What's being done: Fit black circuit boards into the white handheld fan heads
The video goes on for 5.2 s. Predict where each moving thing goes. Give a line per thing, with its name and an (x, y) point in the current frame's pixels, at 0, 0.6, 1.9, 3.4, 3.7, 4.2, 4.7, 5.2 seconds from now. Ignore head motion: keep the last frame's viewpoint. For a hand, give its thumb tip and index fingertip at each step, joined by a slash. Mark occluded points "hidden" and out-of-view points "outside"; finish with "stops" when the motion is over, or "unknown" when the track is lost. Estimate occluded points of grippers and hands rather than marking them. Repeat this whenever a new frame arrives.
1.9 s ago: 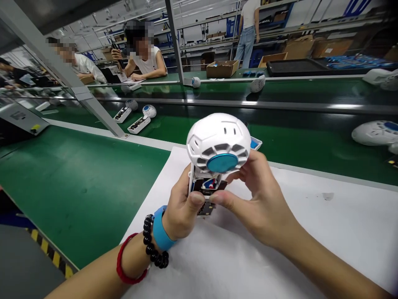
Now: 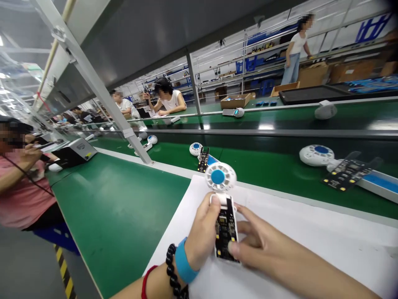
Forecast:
white handheld fan with black circuit board: (224, 209) (228, 151) (151, 150) stops
white handheld fan with black circuit board: (204, 156) (204, 156) (219, 182) (223, 195) (220, 195) (187, 178) (184, 184) (220, 190)
white handheld fan with black circuit board: (345, 172) (345, 172) (345, 172) (345, 172) (345, 172) (206, 154) (216, 172) (210, 194)
left hand: (220, 193)/(230, 203) (218, 192)/(220, 187) (218, 186)/(227, 185) unknown
right hand: (229, 227)/(225, 200) (232, 163)/(231, 155) (236, 183)/(236, 193) (235, 195)/(228, 192) (230, 197)/(222, 185) (204, 164)/(207, 158) (221, 182)/(231, 187) (240, 196)/(240, 206)

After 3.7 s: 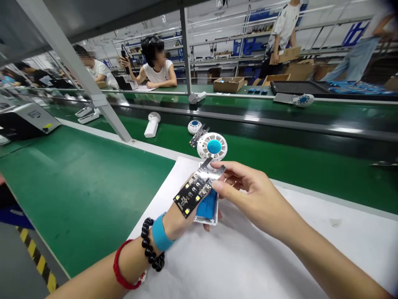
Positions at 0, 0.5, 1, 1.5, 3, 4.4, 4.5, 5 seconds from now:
white handheld fan with black circuit board: (206, 176) (166, 154) (153, 162) (207, 172) (221, 196) (236, 181) (241, 183) (222, 184)
white handheld fan with black circuit board: (198, 134) (193, 136) (203, 154) (195, 174) stops
left hand: (209, 186)/(219, 196) (176, 177)/(196, 168) (173, 189)/(196, 171) (218, 186)/(209, 175) (200, 226)/(221, 180) (238, 213)/(229, 192) (240, 213)/(228, 194) (228, 198)/(226, 184)
right hand: (216, 178)/(209, 166) (190, 146)/(194, 140) (206, 164)/(215, 169) (227, 177)/(224, 187) (218, 231)/(203, 212) (224, 173)/(226, 167) (220, 174)/(224, 177) (220, 173)/(213, 167)

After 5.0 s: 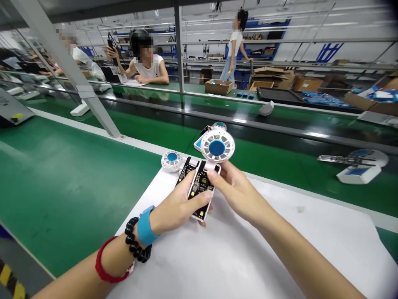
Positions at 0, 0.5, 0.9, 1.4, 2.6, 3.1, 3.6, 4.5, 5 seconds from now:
white handheld fan with black circuit board: (209, 173) (236, 143) (124, 110) stops
white handheld fan with black circuit board: (204, 138) (204, 138) (189, 127) (168, 156) (215, 177) (217, 181) (210, 180) (210, 175) (224, 173)
left hand: (215, 190)/(213, 179) (212, 186)/(215, 195) (209, 184)/(211, 194) (173, 154)/(201, 165) (207, 180)/(222, 183) (207, 180)/(222, 188) (213, 201)/(214, 178) (207, 191)/(215, 175) (229, 212)/(223, 191)
right hand: (208, 168)/(202, 163) (226, 132)/(225, 131) (175, 147)/(173, 141) (191, 203)/(177, 190) (230, 172)/(230, 164) (246, 175)/(229, 180) (229, 195)/(218, 185) (209, 188)/(205, 171) (220, 172)/(218, 169)

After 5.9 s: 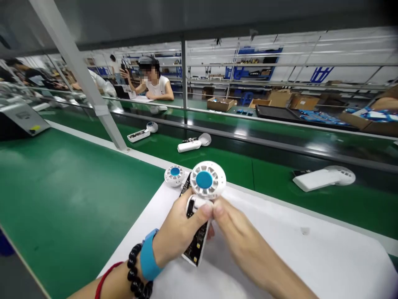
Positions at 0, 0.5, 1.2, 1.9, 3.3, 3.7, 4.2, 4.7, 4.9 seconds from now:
white handheld fan with black circuit board: (201, 209) (203, 172) (146, 126) stops
white handheld fan with black circuit board: (193, 144) (193, 144) (176, 136) (269, 234) (221, 187) (225, 185) (232, 192) (230, 191) (235, 189)
left hand: (212, 202)/(212, 200) (199, 157)/(202, 166) (173, 138)/(168, 135) (207, 176)/(223, 180) (208, 183)/(222, 200) (208, 212)/(219, 199) (214, 221)/(228, 194) (215, 196)/(220, 188) (237, 227)/(227, 206)
right hand: (214, 195)/(198, 206) (203, 195)/(199, 182) (237, 160)/(234, 159) (270, 182)/(249, 184) (224, 189)/(230, 192) (218, 210)/(221, 204) (224, 221)/(210, 209) (217, 192)/(215, 190) (225, 181)/(221, 179)

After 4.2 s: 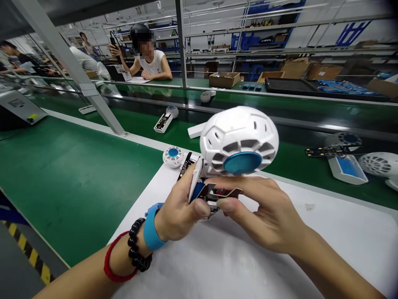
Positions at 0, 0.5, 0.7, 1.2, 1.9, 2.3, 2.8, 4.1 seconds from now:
white handheld fan with black circuit board: (224, 164) (224, 166) (232, 164) (215, 180) (176, 141) (186, 150) (210, 119) (144, 113)
white handheld fan with black circuit board: (197, 130) (197, 130) (197, 130) (197, 130) (197, 130) (197, 130) (157, 115) (149, 140)
white handheld fan with black circuit board: (384, 169) (384, 169) (384, 169) (384, 169) (384, 169) (384, 169) (384, 169) (245, 141)
left hand: (206, 201)/(226, 172) (211, 175)/(218, 168) (235, 206)/(226, 186) (223, 179)/(220, 178) (195, 127)/(194, 141) (204, 139)/(197, 145) (165, 118)/(161, 113) (148, 127)/(167, 132)
right hand: (219, 201)/(204, 188) (214, 171)/(212, 169) (223, 160)/(220, 158) (215, 162)/(201, 168) (186, 180)/(198, 147) (197, 161)/(189, 146) (212, 131)/(206, 134) (236, 142)/(244, 129)

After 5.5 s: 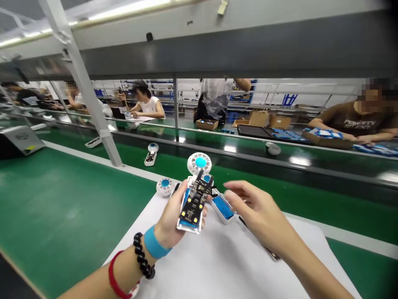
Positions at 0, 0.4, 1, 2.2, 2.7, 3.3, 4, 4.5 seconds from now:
white handheld fan with black circuit board: (195, 193) (201, 192) (200, 191) (200, 187) (197, 186) (203, 188) (217, 189) (221, 186)
left hand: (187, 180)/(203, 189) (192, 185)/(198, 186) (191, 184)/(203, 194) (190, 212)/(202, 192) (187, 210)/(202, 192) (196, 208)/(202, 186) (217, 218)/(211, 209) (204, 198)/(205, 200)
right hand: (225, 194)/(223, 193) (206, 190)/(212, 198) (205, 194)/(209, 201) (202, 215)/(197, 201) (204, 218)/(194, 203) (201, 203)/(203, 191) (205, 186)/(206, 187) (217, 179)/(214, 181)

